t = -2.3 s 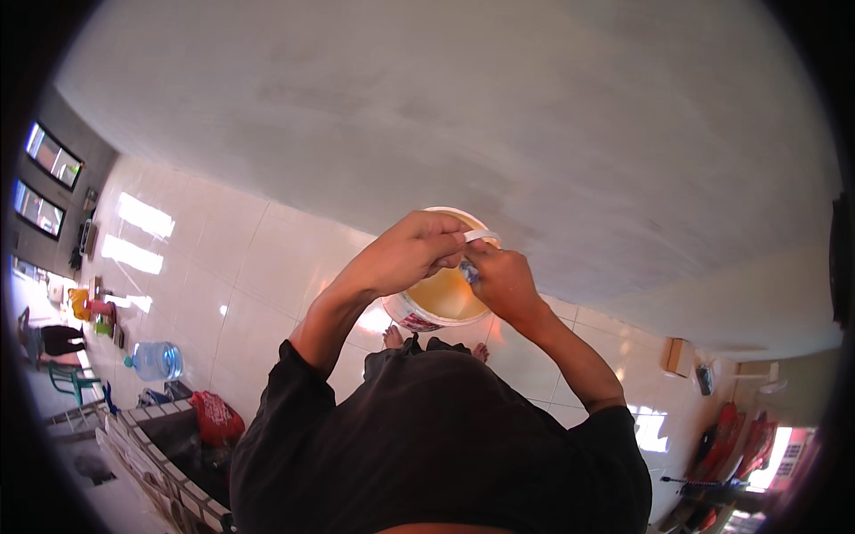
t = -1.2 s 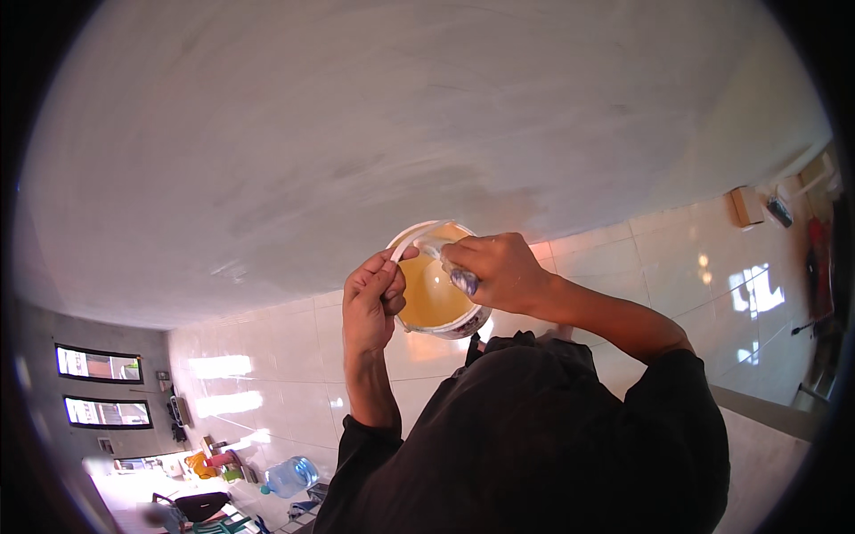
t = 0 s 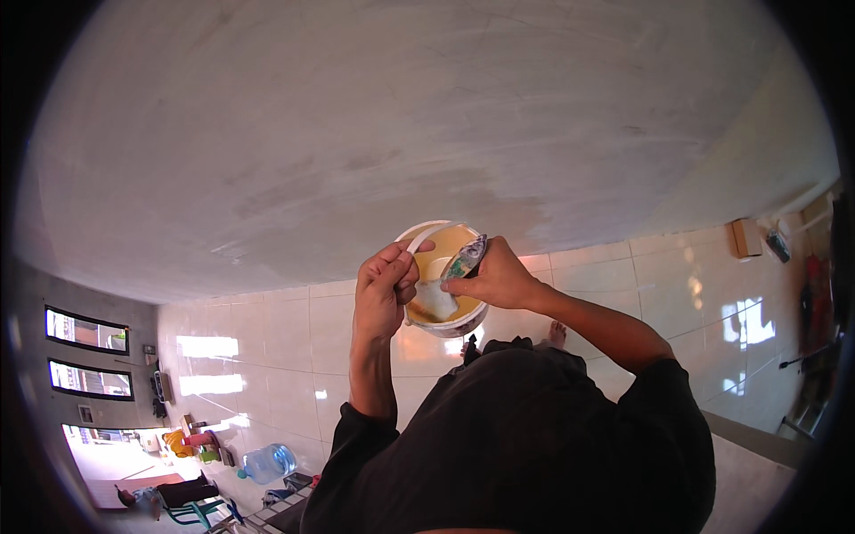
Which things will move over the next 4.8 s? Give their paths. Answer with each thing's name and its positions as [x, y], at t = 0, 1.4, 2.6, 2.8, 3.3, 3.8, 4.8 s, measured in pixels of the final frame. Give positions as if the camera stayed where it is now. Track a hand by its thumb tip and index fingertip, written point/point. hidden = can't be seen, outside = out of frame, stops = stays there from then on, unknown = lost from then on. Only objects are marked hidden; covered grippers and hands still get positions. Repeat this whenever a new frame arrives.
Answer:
white paint bucket: [444, 279] [430, 287] [423, 281] [426, 287] [440, 279] [426, 287] [451, 291]
wide paintbrush with green-marked handle: [449, 276] [446, 262] outside outside outside outside hidden
left hand: [404, 250]/[426, 243] [395, 257]/[415, 249] [393, 256]/[408, 246] [389, 255]/[404, 246] [402, 256]/[416, 248] [388, 260]/[401, 250] [390, 259]/[407, 248]
right hand: [451, 282]/[450, 267] [445, 271]/[447, 258] outside outside outside outside unknown

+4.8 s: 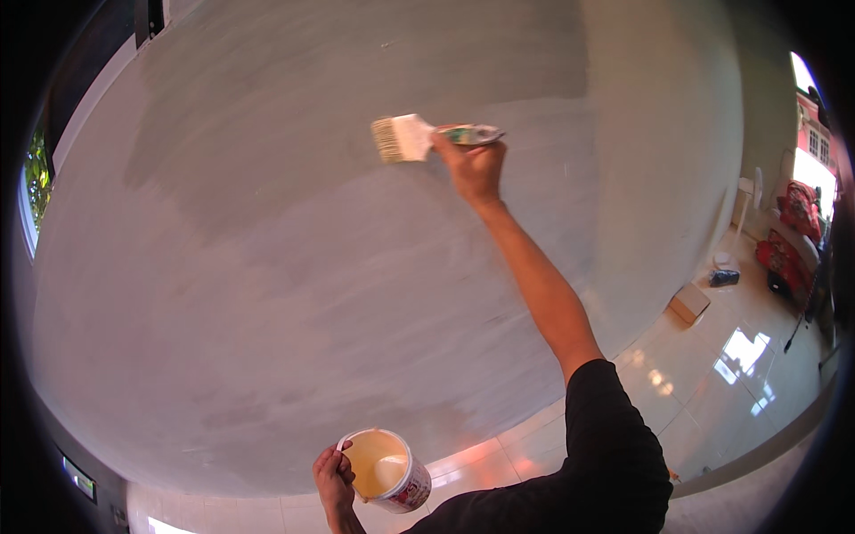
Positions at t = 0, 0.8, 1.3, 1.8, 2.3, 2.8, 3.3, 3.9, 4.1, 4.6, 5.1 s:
white paint bucket: [382, 469] [389, 472] [387, 474] [395, 469] [397, 477] [389, 471] [379, 469] [367, 471] [364, 466] [339, 473] [365, 470]
wide paintbrush with green-marked handle: [433, 138] [481, 101] [559, 98] [604, 101] [517, 118] [609, 100] [489, 115] [231, 314] [354, 344] [389, 447] [383, 477]
left hand: [337, 452]/[348, 445] [336, 452]/[349, 445] [338, 451]/[350, 445] [344, 452]/[355, 446] [346, 454]/[357, 448] [344, 455]/[355, 449] [343, 455]/[354, 449] [341, 456]/[352, 451] [346, 453]/[358, 448] [333, 449]/[349, 445] [348, 459]/[364, 457]
right hand: [437, 135]/[440, 134] [486, 99]/[488, 98] [555, 99]/[565, 98] [606, 101]/[611, 104] [525, 116]/[526, 114] [608, 98]/[612, 101] [485, 115]/[493, 110] [234, 320]/[233, 311] [356, 349]/[357, 337] [390, 450]/[386, 442] [389, 481]/[392, 475]

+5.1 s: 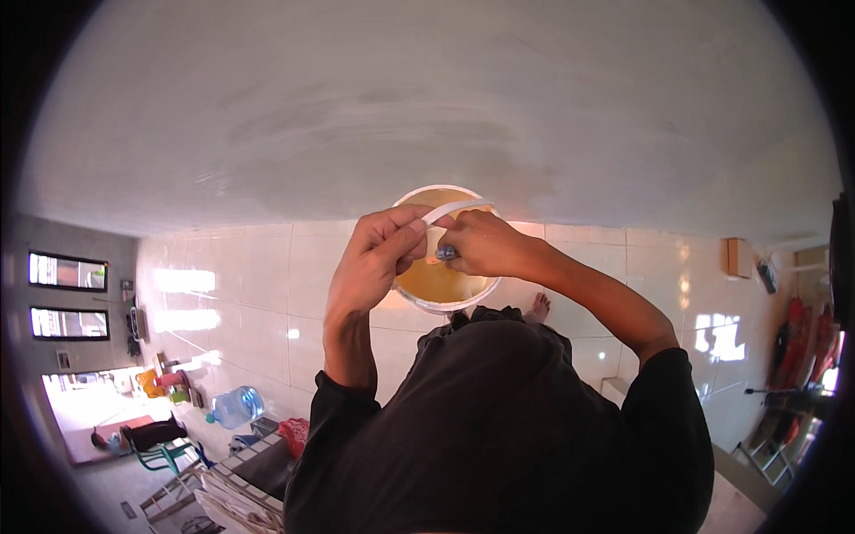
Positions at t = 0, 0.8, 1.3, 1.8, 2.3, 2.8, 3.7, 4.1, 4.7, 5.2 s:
white paint bucket: [444, 251] [451, 247] [453, 257] [452, 252] [446, 256] [450, 251] [452, 248] [463, 255] [457, 245] [468, 249]
wide paintbrush with green-marked handle: [441, 250] [460, 244] [452, 244] [472, 223] [461, 242] [480, 230] [475, 233] [499, 235] outside hidden
left hand: [420, 223]/[447, 224] [428, 219]/[453, 219] [427, 216]/[450, 212] [434, 218]/[455, 219] [438, 210]/[463, 207] [440, 213]/[464, 209] [435, 211]/[461, 204] [432, 206]/[456, 201] [426, 207]/[447, 198] [423, 210]/[443, 203]
right hand: [448, 261]/[453, 251] [473, 239]/[467, 226] [448, 256]/[450, 233] [476, 227]/[461, 208] [458, 251]/[459, 233] [481, 233]/[468, 210] [473, 245]/[471, 223] [505, 245]/[507, 228] unknown

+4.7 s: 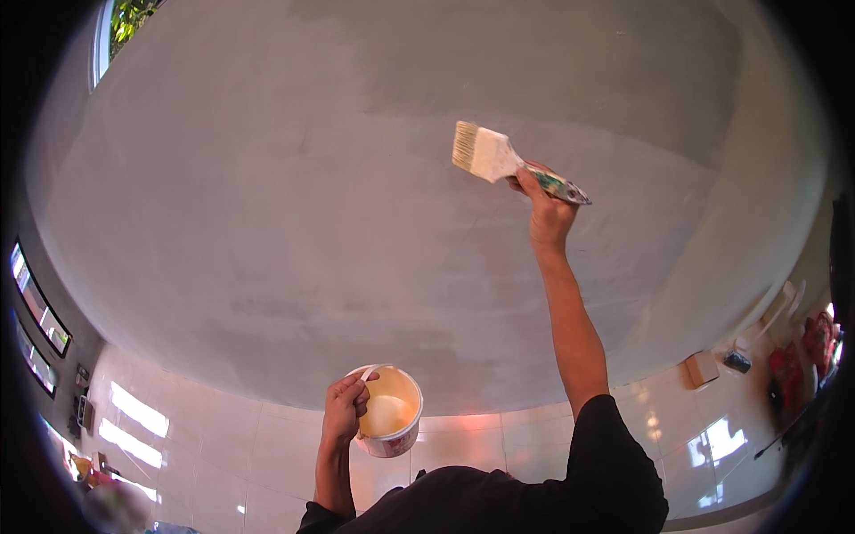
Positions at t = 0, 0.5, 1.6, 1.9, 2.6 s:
white paint bucket: [383, 410] [392, 414] [388, 413] [400, 415] [407, 420]
wide paintbrush with green-marked handle: [518, 166] [605, 157] [590, 147] [668, 163] [673, 153]
right hand: [523, 170]/[524, 162] [603, 156]/[610, 154] [593, 148]/[596, 147] [664, 163]/[670, 164] [676, 154]/[677, 155]

